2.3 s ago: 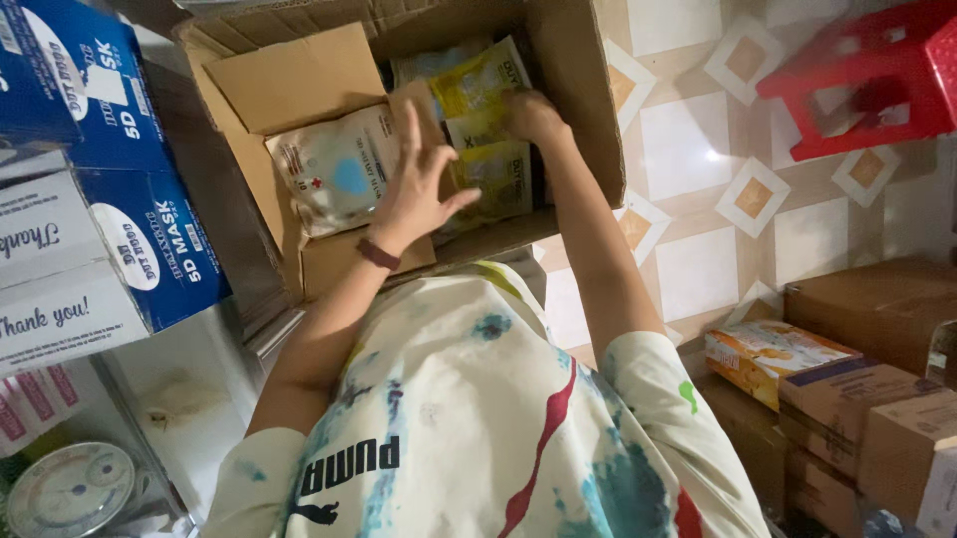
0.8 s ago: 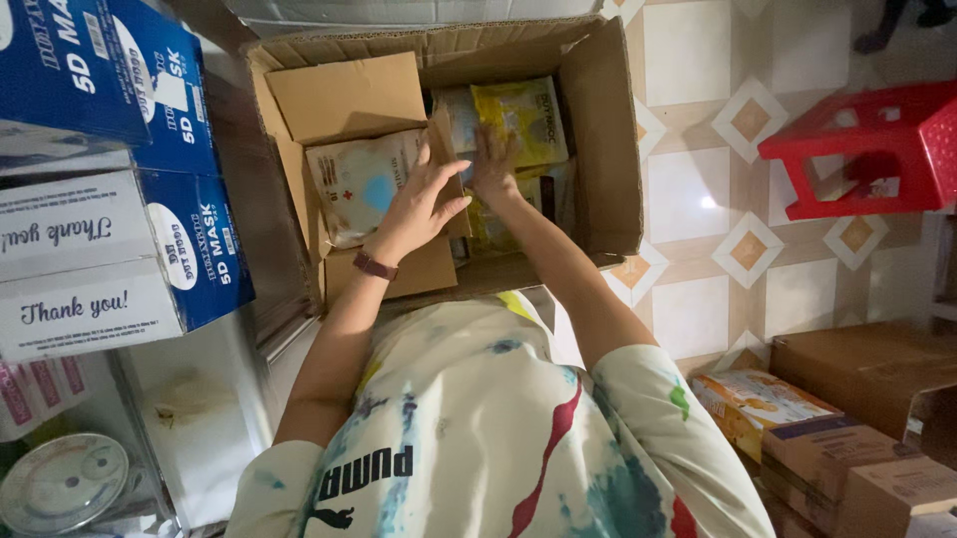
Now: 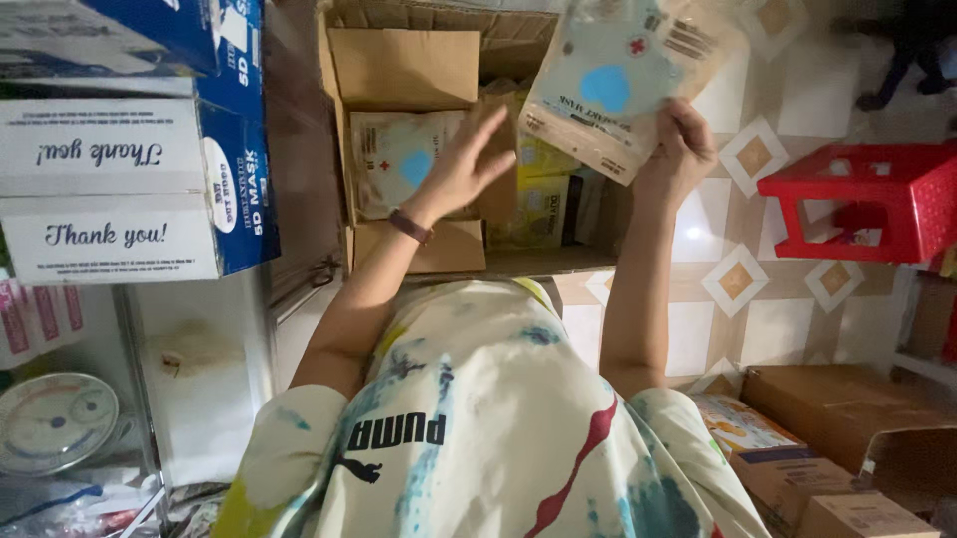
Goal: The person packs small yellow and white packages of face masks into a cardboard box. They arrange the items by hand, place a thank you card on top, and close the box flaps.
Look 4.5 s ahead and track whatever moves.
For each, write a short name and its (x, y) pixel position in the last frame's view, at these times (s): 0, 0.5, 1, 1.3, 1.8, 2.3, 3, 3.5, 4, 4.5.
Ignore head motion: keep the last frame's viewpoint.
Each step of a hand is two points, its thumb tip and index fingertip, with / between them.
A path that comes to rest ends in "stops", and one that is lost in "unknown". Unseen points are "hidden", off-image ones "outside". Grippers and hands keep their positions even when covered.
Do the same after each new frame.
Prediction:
white mask packet with blue heart: (621, 82) (456, 124) (417, 135) (425, 167) (425, 169) (422, 162) (402, 162) stops
white mask packet with blue heart: hidden hidden hidden hidden hidden hidden (586, 126) (578, 133) (586, 178) (559, 190)
left hand: (512, 159)/(505, 103) (403, 98)/(399, 101) (416, 67)/(424, 67) (441, 114)/(451, 108) (429, 122)/(438, 112) (417, 159)/(420, 123) (473, 185)/(474, 161) (482, 198)/(490, 166) (482, 200)/(492, 167) (490, 193)/(483, 159)
right hand: (663, 116)/(671, 105) (536, 121)/(533, 111) (537, 142)/(553, 108) (566, 159)/(563, 147) (588, 158)/(581, 150) (604, 161)/(601, 147) (578, 182)/(576, 162) (570, 174)/(574, 167) (618, 175)/(614, 175) (654, 182)/(643, 163)

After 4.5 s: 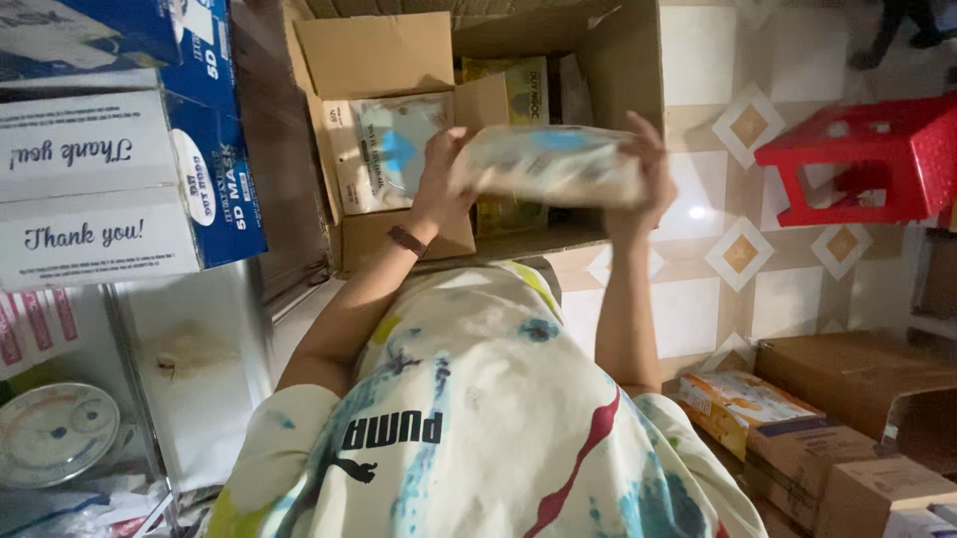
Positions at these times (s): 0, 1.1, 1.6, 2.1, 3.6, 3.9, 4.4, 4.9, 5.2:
white mask packet with blue heart: (550, 164) (410, 154) (410, 150) (401, 149) (401, 140) stops
left hand: (482, 175)/(472, 142) (377, 116)/(360, 82) (388, 143)/(400, 107) (423, 178)/(438, 165) (379, 167)/(364, 135) (355, 162)/(341, 116) (358, 174)/(372, 126) (410, 186)/(397, 179) (450, 190)/(447, 173)
right hand: (644, 147)/(632, 130) (440, 245)/(438, 215) (418, 240)/(421, 221) (452, 240)/(450, 213) (542, 169)/(541, 155) (465, 197)/(455, 171) (436, 214)/(426, 185) (474, 169)/(474, 156) (561, 137)/(562, 125)

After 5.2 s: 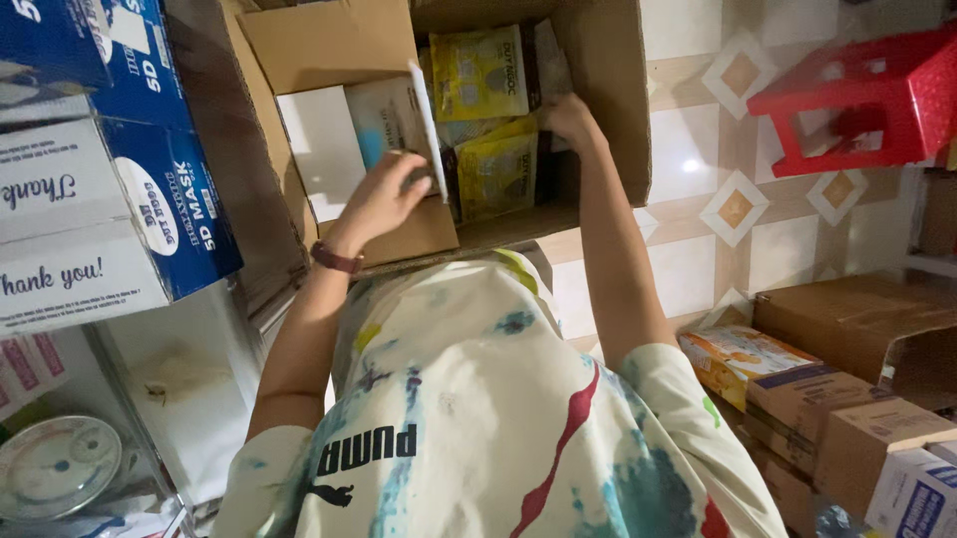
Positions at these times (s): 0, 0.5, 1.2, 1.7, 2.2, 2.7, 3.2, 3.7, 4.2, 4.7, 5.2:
white mask packet with blue heart: hidden hidden hidden (591, 64) (471, 74) (360, 184) (370, 180) (353, 136) (347, 150) (352, 145) (373, 145)
Thank you mask box with blue tape: (359, 146) (365, 143) (359, 146) (357, 150) (354, 147) (352, 152) (342, 149) stops
left hand: (428, 184)/(423, 167) (453, 206)/(449, 159) (457, 211)/(442, 157) (472, 215)/(456, 154) (458, 218)/(431, 165) (330, 173)/(319, 142) (323, 158)/(312, 127) (325, 186)/(312, 141) (324, 187)/(291, 159) (326, 172)/(314, 136) (371, 145)/(366, 87)
right hand: (542, 114)/(542, 100) (529, 112)/(524, 104) (485, 116)/(491, 122) (630, 70)/(630, 78) (574, 93)/(567, 93) (428, 238)/(425, 238) (422, 228)/(422, 225) (425, 186)/(425, 183) (414, 189)/(406, 176) (419, 203)/(418, 197) (434, 161)/(457, 106)

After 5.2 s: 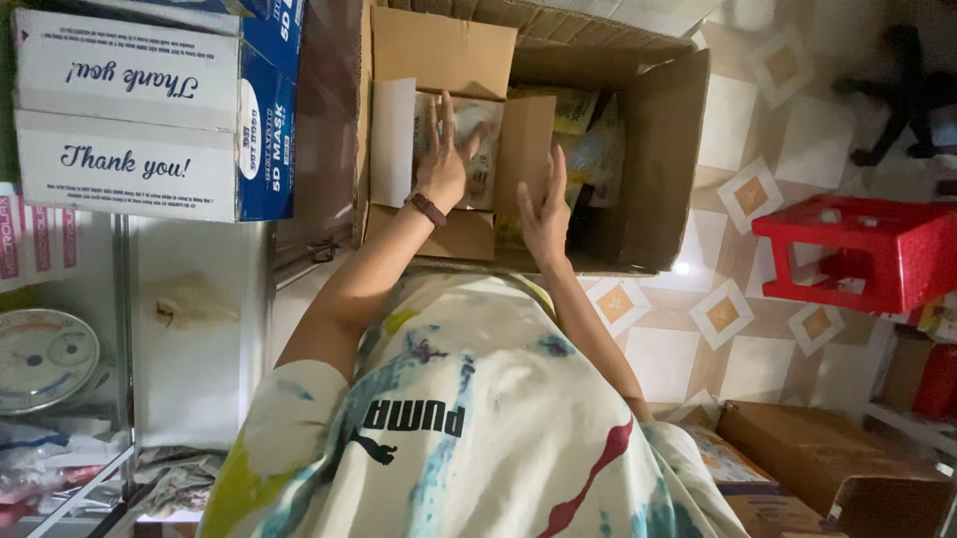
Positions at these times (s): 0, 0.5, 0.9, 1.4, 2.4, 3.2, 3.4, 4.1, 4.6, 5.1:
white mask packet with blue heart: (470, 152) (433, 143) (433, 143) (433, 143) hidden hidden hidden hidden hidden hidden
Thank you mask box with blue tape: (440, 149) (437, 150) (433, 149) (439, 157) (437, 153) (466, 149) (476, 153) outside outside outside
left hand: (457, 152)/(476, 102) (406, 168)/(423, 126) (404, 161)/(422, 126) (405, 82)/(398, 49) (429, 180)/(416, 140) (433, 176)/(400, 127) (440, 171)/(409, 117) outside outside unknown
right hand: (523, 183)/(561, 143) (469, 220)/(463, 176) (506, 240)/(465, 207) (486, 193)/(517, 138) (491, 190)/(520, 148) (504, 190)/(522, 143) (515, 193)/(537, 141) outside outside outside

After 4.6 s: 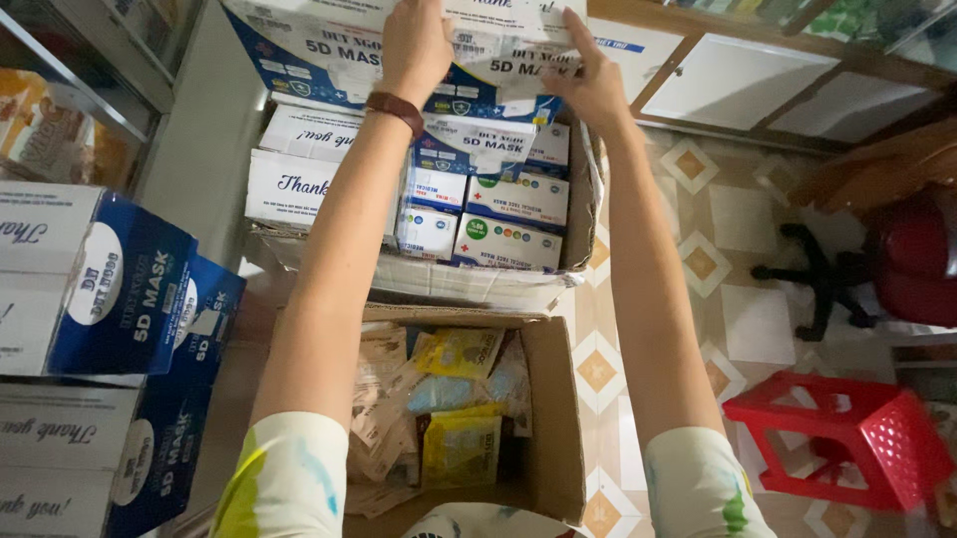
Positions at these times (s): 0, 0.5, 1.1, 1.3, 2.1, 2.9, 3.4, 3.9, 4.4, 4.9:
Thank you mask box with blue tape: (505, 37) (507, 68) (501, 104) (501, 104) (501, 104) hidden hidden hidden hidden hidden
empty Thank you mask box: (67, 281) (67, 281) (67, 281) (67, 281) (67, 281) (84, 313) (307, 340) (436, 420) (458, 423) (461, 447)
right hand: (551, 77)/outside (549, 73)/(565, 29) (517, 252)/(539, 215) (483, 312)/(486, 281) (395, 342)/(417, 294) (58, 437)/(92, 358) (331, 481)/(365, 406) (457, 523)/(492, 471) (473, 516)/(488, 477) (473, 493)/(487, 468)

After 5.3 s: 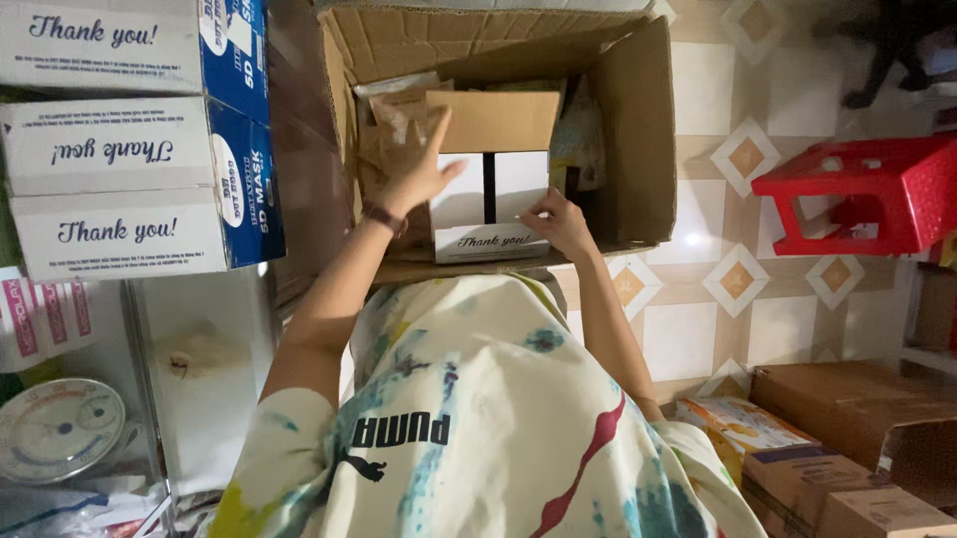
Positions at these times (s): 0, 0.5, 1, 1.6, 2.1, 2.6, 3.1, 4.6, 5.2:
empty Thank you mask box: (490, 190) (483, 186) (492, 176) (483, 179) (464, 171) (442, 176) (466, 157) (290, 131) (342, 119)
left hand: (463, 171)/(441, 115) (478, 191)/(443, 106) (456, 168)/(414, 89) (456, 206)/(446, 168) (452, 225)/(447, 223) (434, 241)/(423, 236) (460, 277)/(435, 267) (201, 181)/(126, 150) (251, 171)/(194, 145)
right hand: (525, 218)/(531, 215) (506, 248)/(494, 199) (531, 198)/(536, 171) (561, 195)/(602, 151) (522, 178)/(565, 143) (536, 167)/(539, 160) (584, 147)/(570, 143) (445, 67)/(427, 65) (538, 162)/(531, 149)

